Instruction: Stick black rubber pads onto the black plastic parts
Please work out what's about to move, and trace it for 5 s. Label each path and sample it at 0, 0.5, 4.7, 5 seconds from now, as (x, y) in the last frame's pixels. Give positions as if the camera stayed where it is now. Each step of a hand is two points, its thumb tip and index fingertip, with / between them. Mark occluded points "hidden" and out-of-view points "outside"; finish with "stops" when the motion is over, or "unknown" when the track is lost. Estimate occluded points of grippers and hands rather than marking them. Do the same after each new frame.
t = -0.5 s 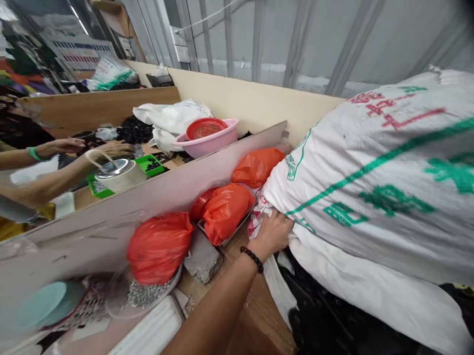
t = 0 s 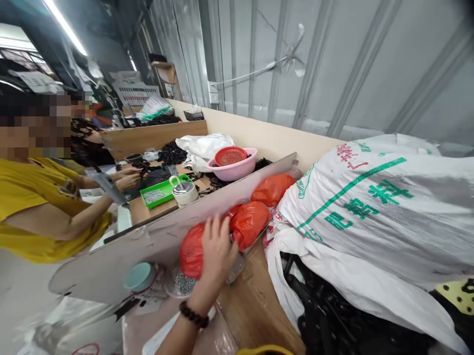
smooth filled red plastic bag: (196, 250) (210, 241) (235, 237) (249, 222)
knotted red plastic bag: (250, 222) (250, 222) (267, 186) (270, 183)
left hand: (235, 242)/(231, 222) (204, 251)/(197, 240) (238, 231)/(237, 227) (251, 213)/(250, 213)

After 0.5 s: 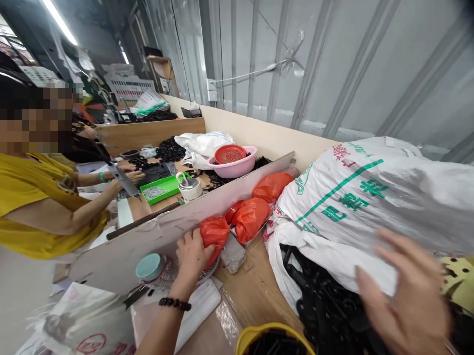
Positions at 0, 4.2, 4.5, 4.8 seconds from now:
smooth filled red plastic bag: (213, 235) (238, 230) (250, 217) (249, 219)
knotted red plastic bag: (251, 218) (268, 183) (271, 181) (271, 181)
left hand: (210, 243)/(202, 233) (242, 224)/(240, 221) (253, 208)/(251, 209) (254, 214)/(253, 213)
right hand: (335, 269)/(339, 244) (274, 185)/(282, 170) (264, 206)/(265, 200) (256, 218)/(255, 217)

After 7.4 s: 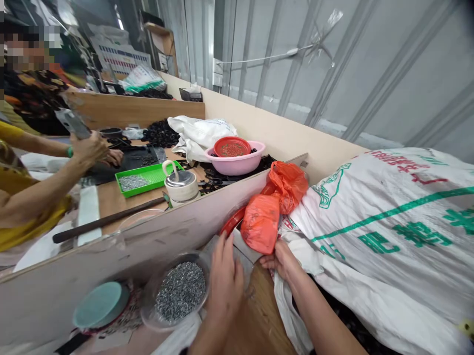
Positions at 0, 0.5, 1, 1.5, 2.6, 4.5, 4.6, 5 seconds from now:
smooth filled red plastic bag: (261, 223) (261, 226) (261, 227) (263, 227) (267, 224) (274, 218) stops
shallow red plastic dish: (233, 221) (238, 216) (242, 215) (241, 208) (262, 195) stops
rectangular metal tin: (250, 247) (252, 246) (252, 249) (252, 249) (252, 243) (259, 238) stops
grey rectangular block: (238, 262) (237, 266) (237, 266) (237, 266) (237, 266) (239, 250) (238, 248) (234, 242)
left hand: (235, 262)/(233, 237) (227, 217)/(228, 216) (239, 219)/(241, 220) (241, 209)/(241, 194) (239, 217)/(232, 205) (236, 259)/(243, 249) unknown
right hand: (264, 234)/(258, 242) (267, 236)/(260, 244) (269, 241)/(263, 243) (268, 237)/(262, 243) (271, 238)/(264, 239) (273, 229)/(265, 237) stops

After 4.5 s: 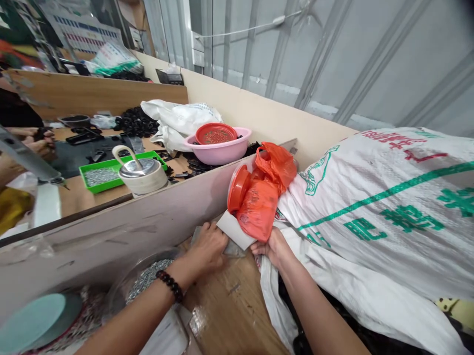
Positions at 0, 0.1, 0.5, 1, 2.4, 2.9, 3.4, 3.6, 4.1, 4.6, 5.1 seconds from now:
smooth filled red plastic bag: (258, 208) (260, 206) (261, 205) (263, 204) (256, 201) (244, 203) (242, 198) (233, 198) (240, 198) stops
shallow red plastic dish: (238, 188) (238, 188) (238, 188) (238, 188) (238, 188) (238, 188) (238, 188) (238, 188) (134, 297) (189, 270) (283, 198)
rectangular metal tin: (241, 230) (243, 227) (241, 227) (244, 224) (228, 222) (227, 226) (225, 220) stops
grey rectangular block: (221, 244) (219, 242) (214, 236) hidden hidden hidden hidden hidden hidden hidden hidden

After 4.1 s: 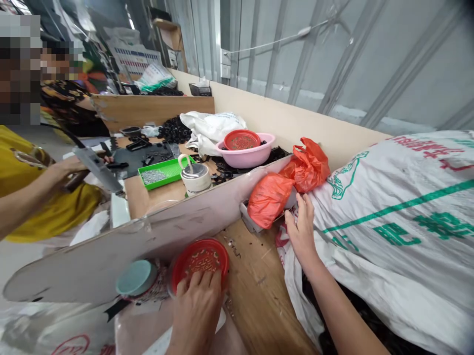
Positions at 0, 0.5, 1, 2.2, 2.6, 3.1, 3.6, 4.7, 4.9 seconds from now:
smooth filled red plastic bag: (269, 199) (269, 199) (268, 196) (278, 201) (279, 196) (277, 198) (272, 201) (266, 188) (271, 185)
shallow red plastic dish: (200, 266) (244, 246) (304, 201) (283, 172) (283, 169) (279, 170) stops
rectangular metal tin: (259, 219) (259, 219) (259, 219) (259, 219) (259, 219) (259, 219) (259, 219) (259, 219) (273, 216)
left hand: (211, 285)/(219, 282) (239, 243)/(240, 237) (265, 197)/(253, 181) (269, 192)/(276, 183) (281, 196)/(270, 172) (275, 187)/(278, 168) (252, 241)/(248, 217) (264, 197)/(258, 188) (267, 196)/(261, 191)
right hand: (288, 212)/(294, 194) (276, 240)/(280, 215) (328, 205)/(327, 194) (292, 169)/(291, 159) (283, 174)/(289, 158) (278, 194)/(273, 182) (287, 203)/(293, 190) (271, 201)/(274, 188) (275, 216)/(274, 202)

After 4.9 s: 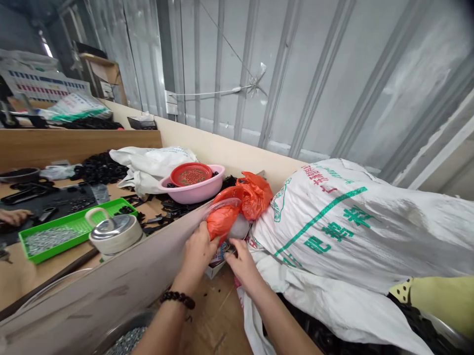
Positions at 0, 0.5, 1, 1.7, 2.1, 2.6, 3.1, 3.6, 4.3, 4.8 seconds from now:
smooth filled red plastic bag: (221, 221) (217, 232) stops
clear bowl of small screws: (126, 340) (126, 340) (126, 340) (171, 317) (160, 329) (156, 333) stops
jar with teal lid: outside outside outside outside outside outside (110, 349) outside (109, 347) outside
left hand: (217, 235)/(212, 229) (172, 291)/(160, 264) outside outside/(164, 316) outside outside (132, 348)/(112, 331) outside outside outside
right hand: (228, 254)/(226, 238) (236, 265)/(230, 254) (162, 351)/(163, 332) unknown

